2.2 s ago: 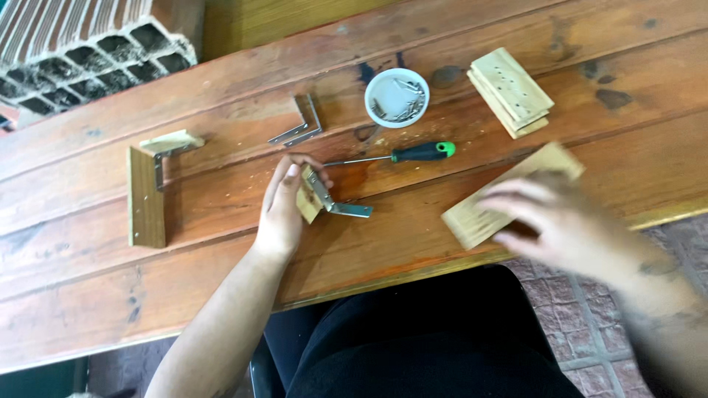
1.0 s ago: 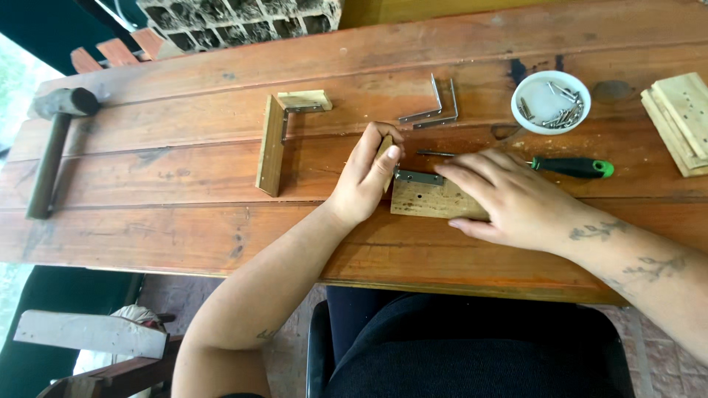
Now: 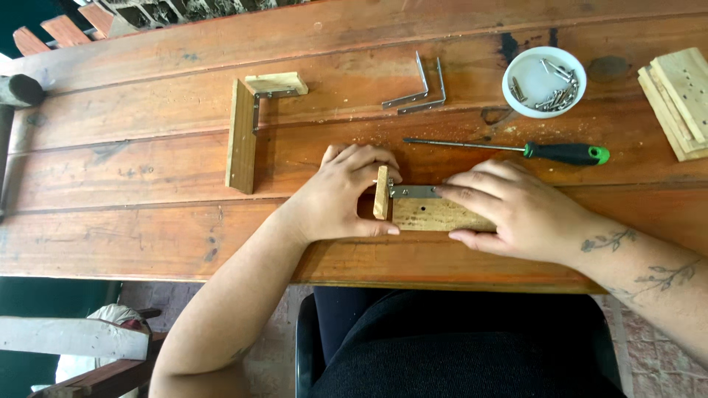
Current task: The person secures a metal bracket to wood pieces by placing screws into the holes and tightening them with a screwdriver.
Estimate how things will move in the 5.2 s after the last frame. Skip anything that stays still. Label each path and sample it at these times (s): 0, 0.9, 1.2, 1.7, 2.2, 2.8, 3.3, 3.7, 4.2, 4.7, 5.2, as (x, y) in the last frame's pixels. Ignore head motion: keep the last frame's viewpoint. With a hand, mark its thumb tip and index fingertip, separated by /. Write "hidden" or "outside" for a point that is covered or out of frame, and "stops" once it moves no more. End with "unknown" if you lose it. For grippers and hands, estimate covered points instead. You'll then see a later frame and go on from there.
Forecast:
left hand: (399, 240)/(395, 178) (401, 225)/(403, 163) (401, 211)/(398, 164) (401, 222)/(400, 166) (405, 216)/(399, 167) (405, 223)/(398, 167) (402, 222)/(396, 168) (405, 220)/(396, 169) (405, 218)/(396, 167) (403, 219)/(396, 164) (400, 222)/(396, 169)
right hand: (450, 236)/(440, 194) (452, 217)/(440, 171) (451, 217)/(437, 168) (451, 219)/(442, 171) (455, 216)/(444, 169) (462, 217)/(443, 169) (460, 217)/(440, 175) (498, 179)/(477, 138) (550, 108)/(547, 96) (539, 110)/(535, 101) (530, 109)/(536, 114)

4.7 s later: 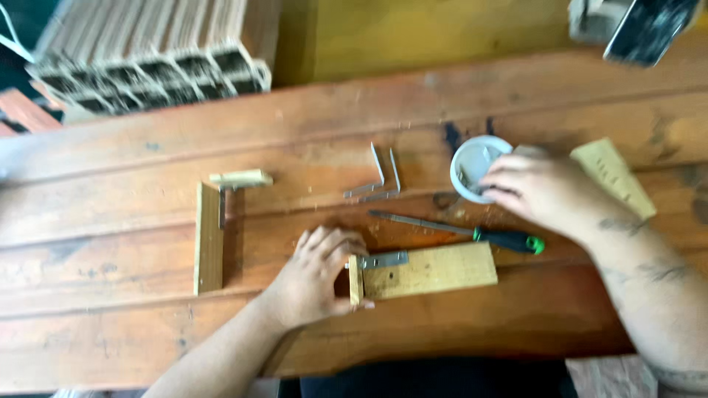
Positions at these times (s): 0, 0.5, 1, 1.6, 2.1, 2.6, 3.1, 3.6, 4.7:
long wooden plank: (429, 271) (429, 271) (429, 271) (429, 271) (429, 271) (429, 271) (429, 271) (434, 300) (428, 293)
screwdriver with black and green handle: (475, 233) (475, 233) (475, 233) (475, 233) (475, 233) (475, 233) (475, 233) (475, 233) (480, 215)
small silver screw: hidden hidden (389, 251) (377, 257) hidden hidden hidden hidden (375, 272)
right hand: (486, 194)/(482, 185) (478, 192)/(484, 197) (392, 250)/(384, 250) (384, 261)/(387, 263) (385, 269)/(384, 259) (383, 269)/(388, 252) (384, 273)/(388, 260) (383, 275)/(396, 256) (499, 224)/(491, 208)

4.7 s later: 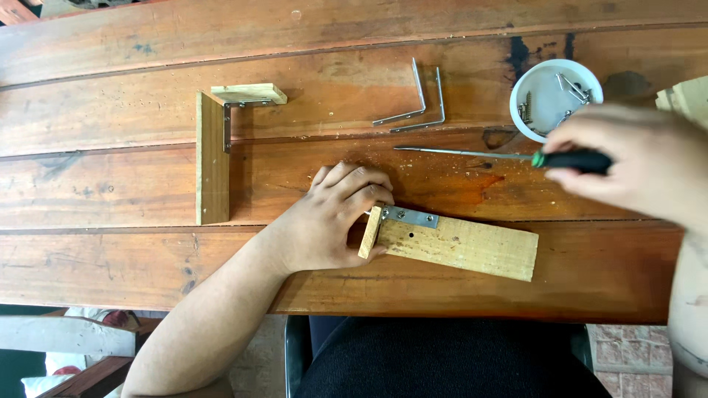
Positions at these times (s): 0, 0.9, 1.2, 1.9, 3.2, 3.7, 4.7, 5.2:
screwdriver with black and green handle: (533, 159) (513, 172) stops
small silver screw: hidden hidden hidden (475, 174) hidden hidden hidden (430, 217)
left hand: (388, 250)/(389, 206) (387, 256)/(388, 203) (387, 255)/(388, 203) (385, 257)/(384, 206) (387, 260)/(384, 204) (388, 263)/(383, 205) stops
right hand: (556, 171)/(550, 151) (587, 113)/(579, 104) (572, 117)/(565, 108) (479, 187)/(473, 174) (430, 210)/(437, 213) (409, 221)/(443, 212) (441, 219)/(453, 222) (532, 191)/(539, 167)

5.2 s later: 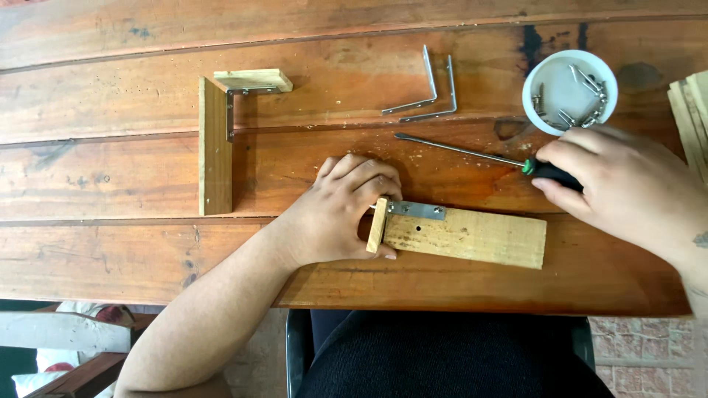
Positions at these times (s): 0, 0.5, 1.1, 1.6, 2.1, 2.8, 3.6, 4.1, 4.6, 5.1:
long wooden plank: (466, 234) (466, 234) (466, 234) (466, 234) (466, 234) (470, 238) (474, 240) (443, 156) (453, 163) (456, 172)
short wood piece with metal bracket: (378, 223) (381, 217) (382, 215) (382, 213) (384, 218) (383, 215) (385, 210) (384, 211) (389, 219) (419, 249)
screwdriver with black and green handle: (524, 166) (669, 114) (620, 161) (577, 182) (536, 175) (534, 158) (516, 169) (594, 215) (550, 246) (578, 241)
small silver screw: (406, 208) (406, 208) (406, 208) (406, 208) (406, 208) (408, 209) (411, 204) (386, 166) (389, 177) hidden
small silver screw: (437, 210) (437, 210) (437, 210) (439, 210) (441, 211) (442, 205) (443, 191) (406, 119) (404, 129) (406, 145)
left hand: (397, 261)/(396, 199) (401, 259)/(402, 203) (405, 255)/(405, 200) (404, 257)/(402, 204) (403, 264)/(404, 204) (398, 259)/(401, 204) (400, 251)/(404, 201) (375, 197)/(387, 163) (369, 221)/(384, 159) (398, 238)/(414, 193)
right hand: (540, 184)/(547, 160) (667, 83)/(678, 73) outside/(661, 128) outside/(600, 149) (553, 150)/(558, 93) (537, 152)/(558, 77) (556, 167)/(588, 126) (626, 234)/(682, 217) (557, 272)/(570, 240) (583, 264)/(567, 246)

